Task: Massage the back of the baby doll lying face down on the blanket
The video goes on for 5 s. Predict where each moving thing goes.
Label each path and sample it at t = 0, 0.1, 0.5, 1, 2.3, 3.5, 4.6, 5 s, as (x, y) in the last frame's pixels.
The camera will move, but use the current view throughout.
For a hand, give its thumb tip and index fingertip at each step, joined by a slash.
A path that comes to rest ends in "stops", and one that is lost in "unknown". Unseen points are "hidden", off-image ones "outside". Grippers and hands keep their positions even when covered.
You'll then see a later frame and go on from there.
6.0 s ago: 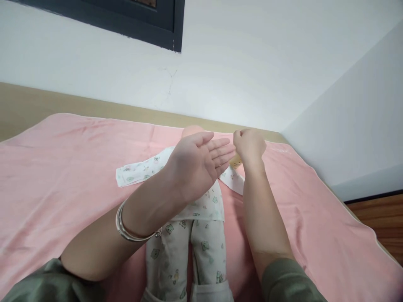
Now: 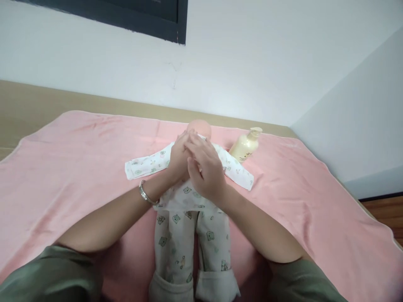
right hand: (195, 156)/(182, 140) (195, 154)/(184, 142) (197, 151)/(193, 139) (196, 156)/(193, 142) (194, 161)/(188, 149) (197, 158)/(197, 144) (200, 156)/(199, 147) (199, 158)/(198, 152)

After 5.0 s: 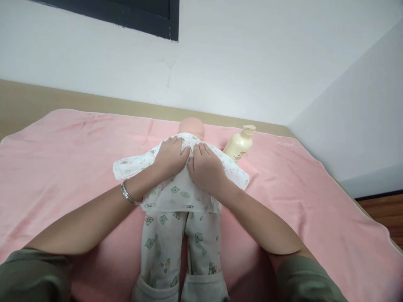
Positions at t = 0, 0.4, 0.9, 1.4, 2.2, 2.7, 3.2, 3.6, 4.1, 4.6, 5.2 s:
left hand: (186, 145)/(183, 148) (190, 151)/(188, 153) (190, 154)/(190, 149) (186, 146)/(187, 145) (186, 147)/(187, 144) (186, 151)/(186, 156) (190, 156)/(189, 157) (186, 146)/(185, 148) (185, 149)/(186, 155) (186, 152)/(186, 160) (186, 151)/(187, 155)
right hand: (191, 156)/(191, 150) (196, 147)/(197, 145) (196, 146)/(196, 140) (194, 151)/(192, 139) (194, 150)/(193, 137) (193, 152)/(194, 144) (195, 144)/(198, 141) (191, 155)/(191, 142) (192, 154)/(192, 144) (194, 150)/(194, 142) (193, 151)/(193, 142)

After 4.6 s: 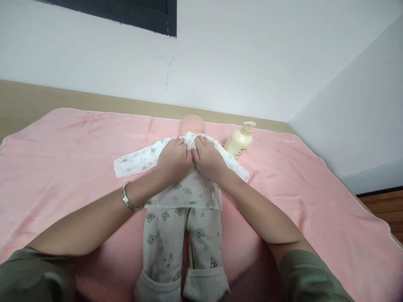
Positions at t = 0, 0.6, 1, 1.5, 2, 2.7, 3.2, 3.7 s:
left hand: (185, 150)/(186, 157) (186, 149)/(187, 153) (185, 146)/(185, 148) (185, 146)/(186, 138) (184, 146)/(186, 138) (185, 147)/(186, 138) (185, 147)/(186, 139) (194, 152)/(196, 145)
right hand: (193, 147)/(194, 139) (193, 148)/(192, 140) (193, 159)/(186, 147) (196, 146)/(193, 127) (197, 144)/(193, 126) (194, 147)/(194, 127) (190, 147)/(185, 135) (207, 168)/(200, 170)

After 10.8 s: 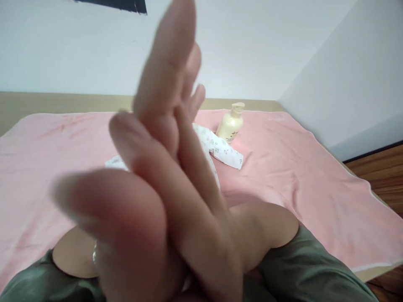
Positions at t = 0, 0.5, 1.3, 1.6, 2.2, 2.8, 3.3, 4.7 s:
baby doll in white printed pajamas: (207, 151) (207, 151) (187, 176) (186, 178) (186, 176) (187, 176) (184, 176) (188, 177)

